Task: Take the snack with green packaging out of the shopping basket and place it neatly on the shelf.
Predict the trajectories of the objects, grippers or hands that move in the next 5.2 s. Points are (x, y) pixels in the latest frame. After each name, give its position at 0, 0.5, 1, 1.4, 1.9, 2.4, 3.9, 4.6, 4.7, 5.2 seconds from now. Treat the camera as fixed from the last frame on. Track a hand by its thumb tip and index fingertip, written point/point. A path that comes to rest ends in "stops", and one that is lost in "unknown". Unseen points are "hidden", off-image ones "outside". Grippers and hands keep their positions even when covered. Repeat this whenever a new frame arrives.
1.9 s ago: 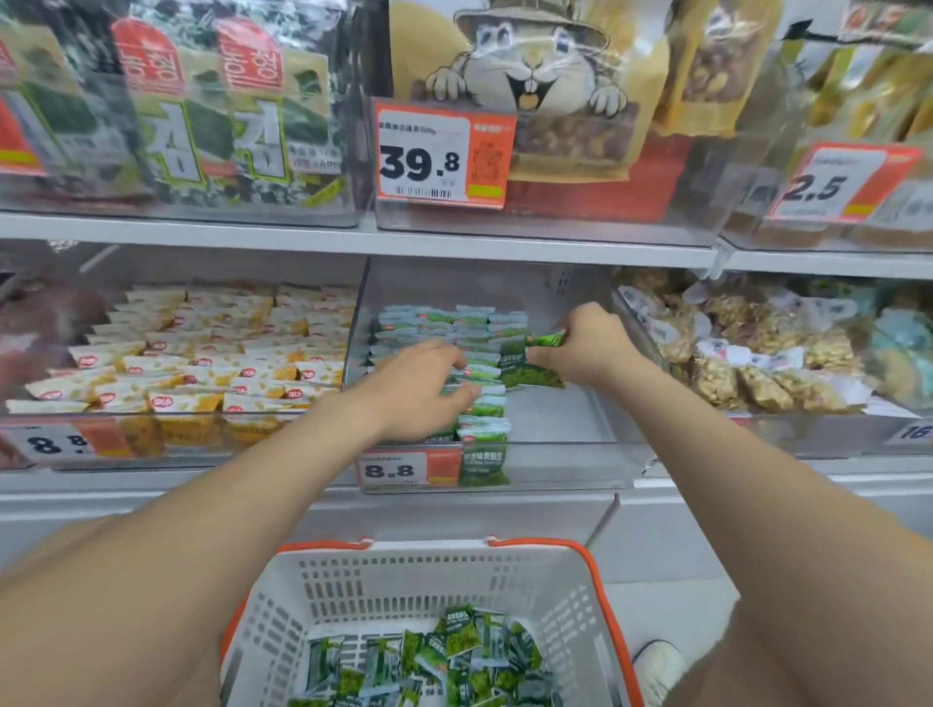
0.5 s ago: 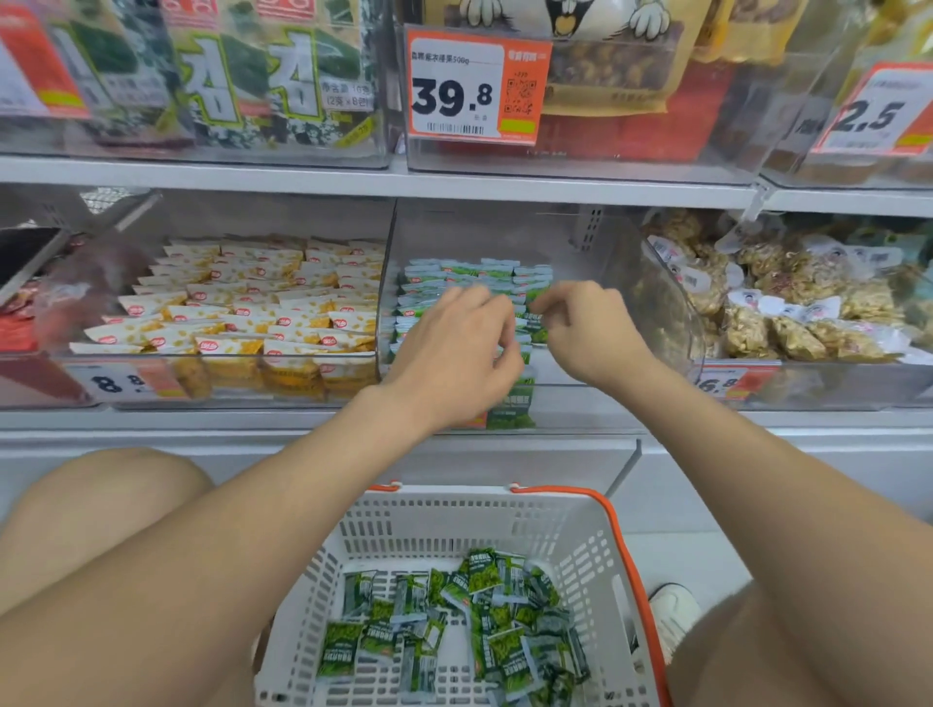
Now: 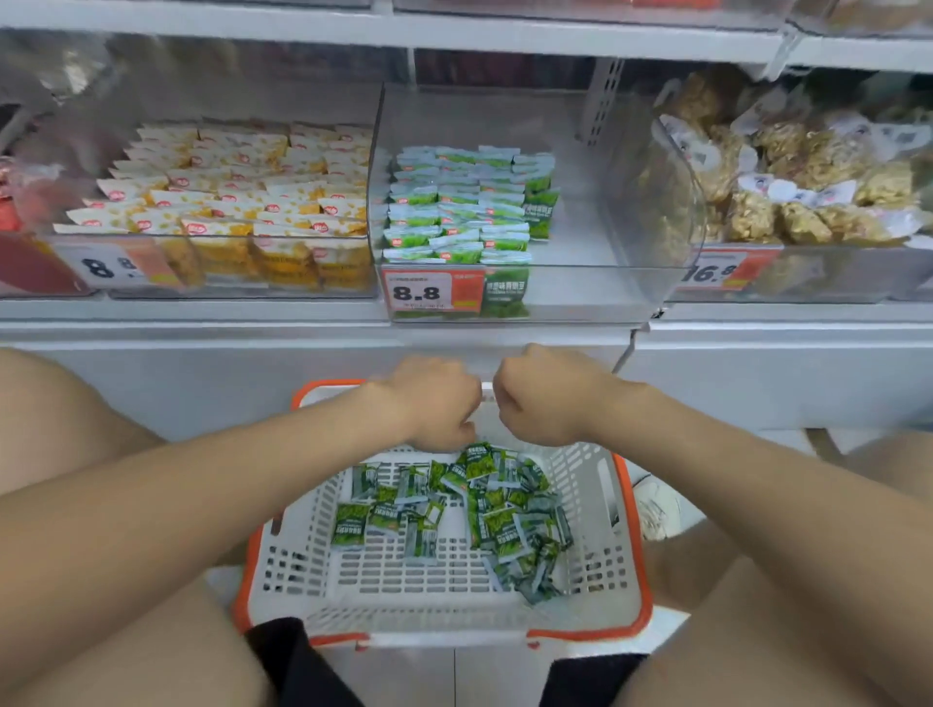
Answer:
green pea snack packet: (421, 539) (431, 521) (437, 509) (461, 459) (477, 393) (532, 220) (540, 213) (539, 222) stops
left hand: (469, 419)/(441, 419) (415, 542)/(435, 536) (424, 551)/(433, 546) (471, 458)/(478, 433) (464, 420)/(460, 364) (519, 263)/(503, 218) (499, 220)/(493, 227) (509, 338)/(503, 343) (496, 403)/(497, 411) (491, 534)/(507, 516)
right hand: (511, 399)/(515, 405) (503, 467)/(502, 477) (495, 458)/(490, 467) (484, 446)/(485, 440) (486, 393)/(492, 382) (518, 225)/(515, 220) (531, 202)/(552, 189) (528, 406)/(541, 411) (535, 449)/(542, 457) (576, 504)/(577, 509)

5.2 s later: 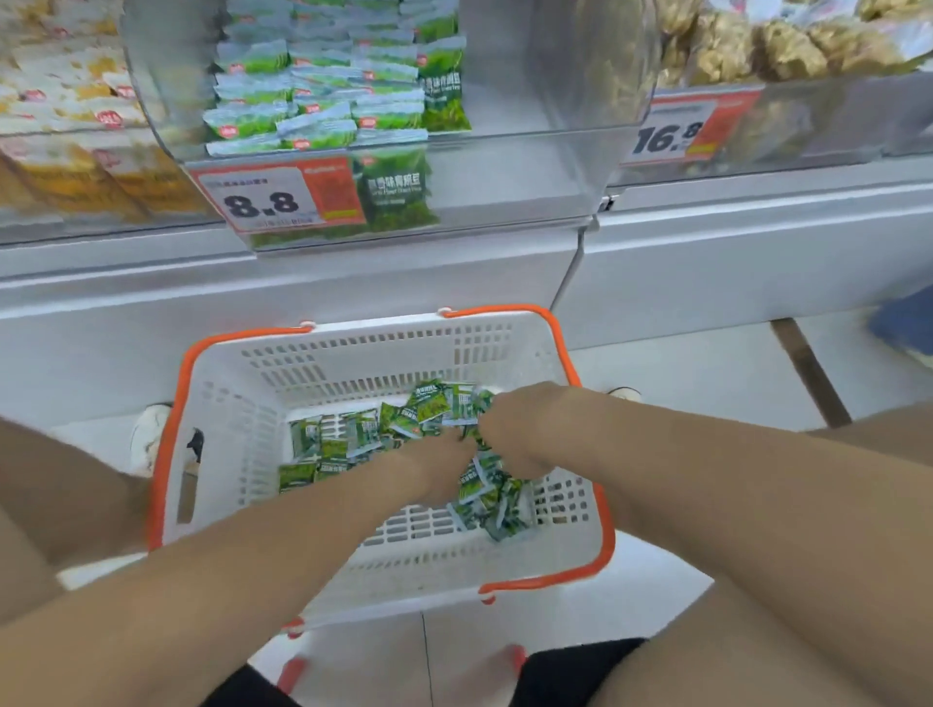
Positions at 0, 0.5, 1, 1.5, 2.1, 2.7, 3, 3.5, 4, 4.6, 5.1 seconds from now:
green pea snack packet: (458, 459) (454, 443) (450, 426) (446, 322) (421, 55) (448, 94) (441, 88) stops
green pea snack packet: (296, 477) (296, 477) (296, 477) (296, 477) (296, 477) (296, 477) (296, 477) (296, 477) (296, 477) (301, 498) (305, 515)
left hand: (443, 477)/(461, 454) (456, 478)/(456, 443) (452, 438)/(441, 416) (462, 345)/(459, 321) (447, 105)/(386, 44) (353, 85)/(371, 97) (355, 94)/(374, 97) (357, 61)/(349, 62) (339, 413)/(327, 422) (288, 486)/(309, 466) (287, 498)/(301, 483)
right hand: (522, 443)/(522, 450) (506, 423)/(492, 420) (510, 407)/(503, 409) (449, 318)/(459, 298) (416, 61)/(422, 45) (452, 84)/(461, 52) (425, 86)/(462, 33) (465, 28)/(444, 53) (441, 410)/(438, 414) (385, 434)/(381, 446) (387, 430)/(379, 439)

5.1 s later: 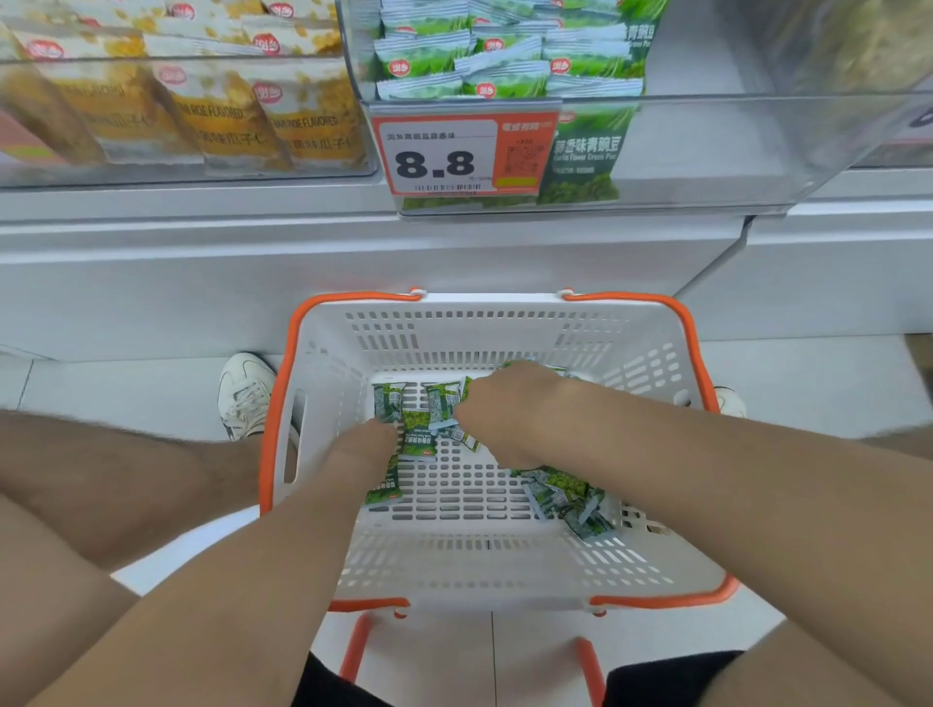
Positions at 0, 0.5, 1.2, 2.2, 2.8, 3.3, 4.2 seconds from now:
green pea snack packet: (383, 481) (419, 468) (637, 273) (647, 39) (654, 51) stops
left hand: (368, 462)/(380, 448) (428, 471)/(407, 457) (597, 299)/(588, 271) (610, 35)/(582, 28) outside (553, 323)/(522, 316) (449, 431)/(464, 416)
right hand: (504, 422)/(492, 428) (528, 401)/(521, 409) (638, 256)/(641, 238) (641, 37)/outside (721, 37)/(700, 24) (626, 364)/(616, 353) (549, 408)/(537, 412)

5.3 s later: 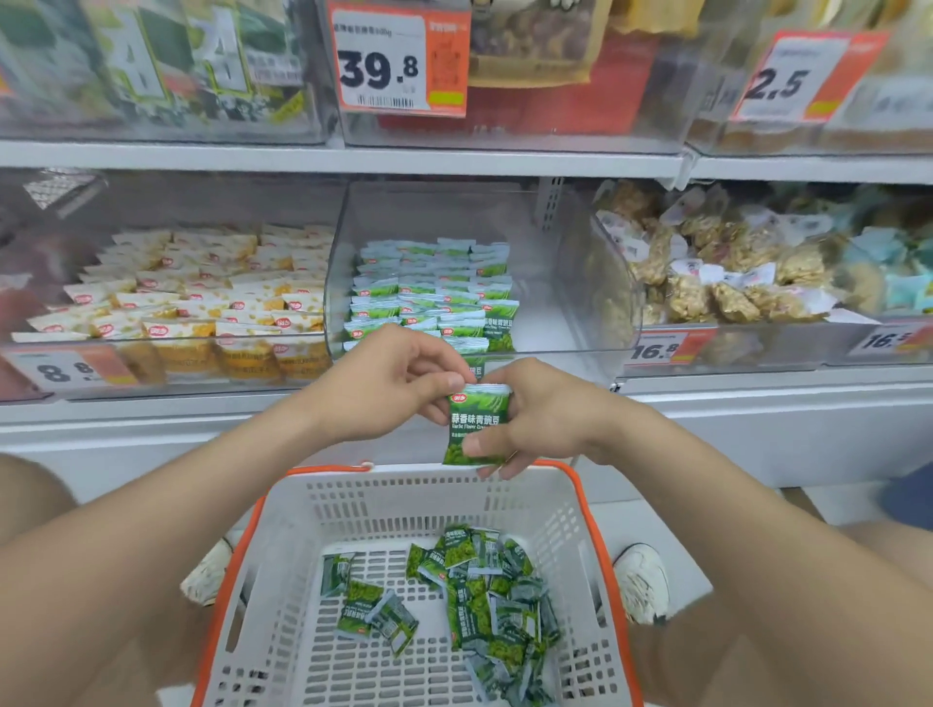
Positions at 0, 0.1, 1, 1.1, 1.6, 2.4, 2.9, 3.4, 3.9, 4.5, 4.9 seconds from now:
green pea snack packet: (477, 424) (480, 417) (501, 327) (500, 325) (499, 322) (501, 323) (502, 323) (502, 323) (502, 323) (502, 323) hidden
green pea snack packet: (394, 622) (394, 622) (394, 622) (394, 622) (394, 622) (394, 622) (394, 622) (402, 606) (408, 593) (467, 454) (496, 362)
left hand: (457, 379)/(466, 385) (462, 369)/(471, 377) (461, 326)/(475, 308) (459, 325)/(469, 313) (460, 324)/(469, 315) (452, 334)/(453, 326) (375, 575)/(381, 572) (367, 630)/(401, 619) (408, 614)/(408, 585) (472, 435)/(479, 455) (468, 319)/(459, 365)
right hand: (468, 450)/(472, 408) (469, 441)/(475, 409) (514, 334)/(510, 299) (507, 338)/(512, 285) (487, 341)/(505, 304) (510, 302)/(500, 302) (474, 567)/(471, 576) (456, 564)/(446, 574) (459, 550)/(449, 560) (459, 472)/(471, 419) (489, 377)/(490, 331)

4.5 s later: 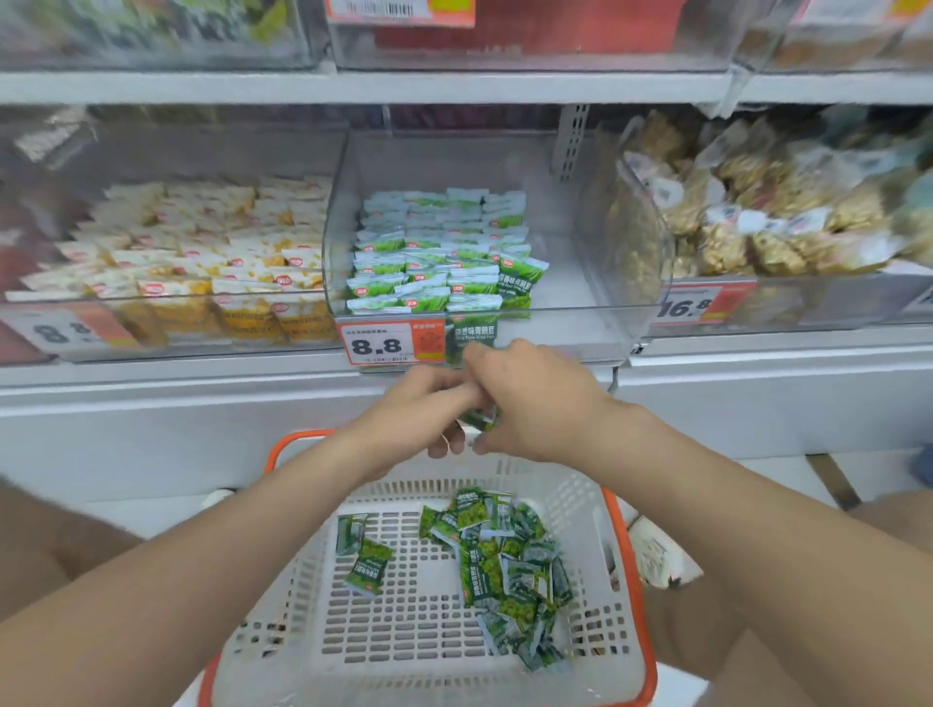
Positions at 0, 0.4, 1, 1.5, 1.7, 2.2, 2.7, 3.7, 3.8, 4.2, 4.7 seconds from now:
green pea snack packet: (478, 417) (508, 319) (528, 287) (517, 294) (516, 294) (517, 292) (517, 292) (517, 292) (517, 292) (517, 292) hidden
green pea snack packet: (369, 567) (369, 567) (369, 567) (369, 567) (369, 567) (369, 567) (392, 533) (444, 459) (460, 437) (493, 383) (553, 263)
left hand: (483, 398)/(491, 418) (479, 270)/(469, 321) (481, 282)/(472, 277) (476, 287)/(464, 306) (477, 281)/(466, 282) (451, 445)/(426, 448) (363, 560)/(372, 562) (458, 469)/(453, 453) (467, 442)/(468, 431) (494, 405)/(485, 398) (485, 286)/(473, 272)
right hand: (470, 436)/(483, 380) (502, 334)/(503, 284) (525, 297)/(539, 270) (508, 304)/(549, 254) (512, 288)/(558, 246) (488, 453)/(493, 446) (467, 534)/(451, 538) (493, 464)/(480, 452) (482, 439)/(488, 426) (513, 364)/(534, 367) (555, 256)/(557, 232)

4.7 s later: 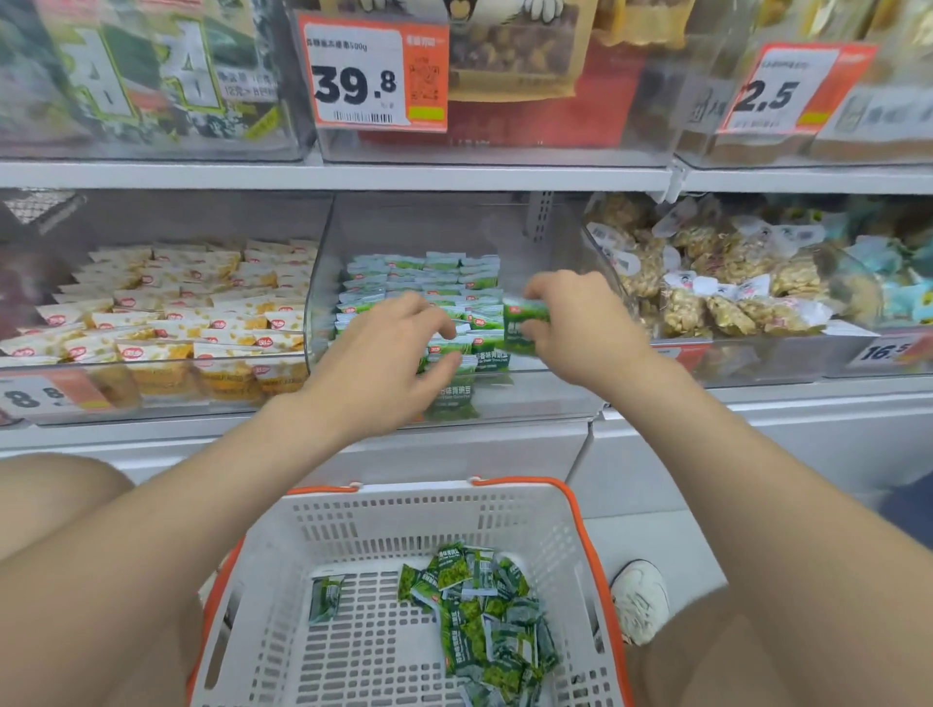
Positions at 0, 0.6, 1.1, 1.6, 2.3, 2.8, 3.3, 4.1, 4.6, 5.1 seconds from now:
green pea snack packet: (525, 327) (493, 366) (493, 359) (493, 359) (493, 359) (493, 359) hidden hidden hidden hidden
green pea snack packet: (325, 598) (325, 598) (325, 598) (343, 591) (364, 583) (441, 517) (481, 370) (493, 378) stops
left hand: (460, 353)/(449, 337) (456, 365)/(436, 360) (418, 476)/(402, 475) (316, 599)/(319, 609) (355, 600)/(363, 577) (442, 544)/(444, 497) (488, 400)/(475, 344) (444, 358)/(438, 382) (465, 381)/(463, 365) (458, 603)/(445, 610)
right hand: (526, 321)/(528, 299) (483, 366)/(520, 334) (453, 426)/(443, 434) (425, 564)/(418, 567) (415, 543)/(404, 545) (442, 516)/(482, 496) (461, 360)/(490, 340) (510, 354)/(519, 345) (523, 344)/(505, 342) (529, 585)/(526, 595)

